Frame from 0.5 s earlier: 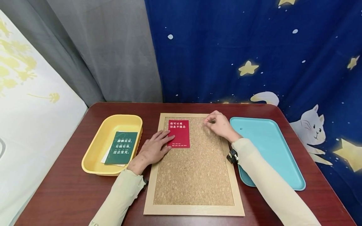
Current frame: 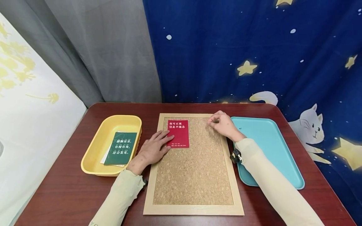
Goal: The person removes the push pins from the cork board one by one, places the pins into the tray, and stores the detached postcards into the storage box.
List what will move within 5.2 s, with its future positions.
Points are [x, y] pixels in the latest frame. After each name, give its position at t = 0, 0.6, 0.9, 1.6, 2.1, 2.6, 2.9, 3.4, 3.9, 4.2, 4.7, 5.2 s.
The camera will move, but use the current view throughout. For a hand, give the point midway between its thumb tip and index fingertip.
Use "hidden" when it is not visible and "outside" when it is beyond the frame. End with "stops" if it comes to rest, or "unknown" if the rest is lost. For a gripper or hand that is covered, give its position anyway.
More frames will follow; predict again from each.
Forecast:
small push pin: [208, 124] [215, 124] [219, 124] [228, 127] [233, 129] [236, 130] [237, 131] [237, 132] [236, 130] hidden hidden hidden
right hand: [205, 123] [213, 124] [217, 124] [226, 127] [231, 128] [234, 130] [235, 130] [235, 130] [233, 127] [227, 124] [215, 129] [213, 131]

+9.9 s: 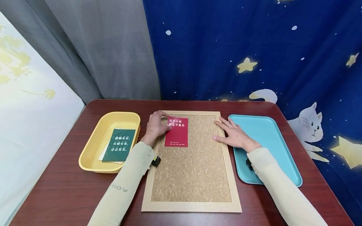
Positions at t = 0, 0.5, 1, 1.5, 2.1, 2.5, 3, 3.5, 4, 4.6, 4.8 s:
red postcard with white text: [176, 132] [178, 131] [179, 131] [179, 130] [178, 129] [177, 128] [174, 127] [170, 127] [164, 126] [154, 128] [151, 129]
left hand: [166, 122] [168, 120] [168, 117] [169, 114] [169, 114] [167, 113] [163, 111] [158, 110] [152, 110] [142, 110] [139, 111]

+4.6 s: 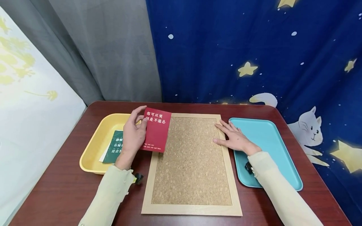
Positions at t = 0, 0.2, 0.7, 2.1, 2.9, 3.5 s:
red postcard with white text: [156, 130] [152, 131] [145, 130] [126, 133] [119, 134] [117, 138]
left hand: [144, 112] [141, 113] [133, 112] [111, 115] [103, 117] [102, 120]

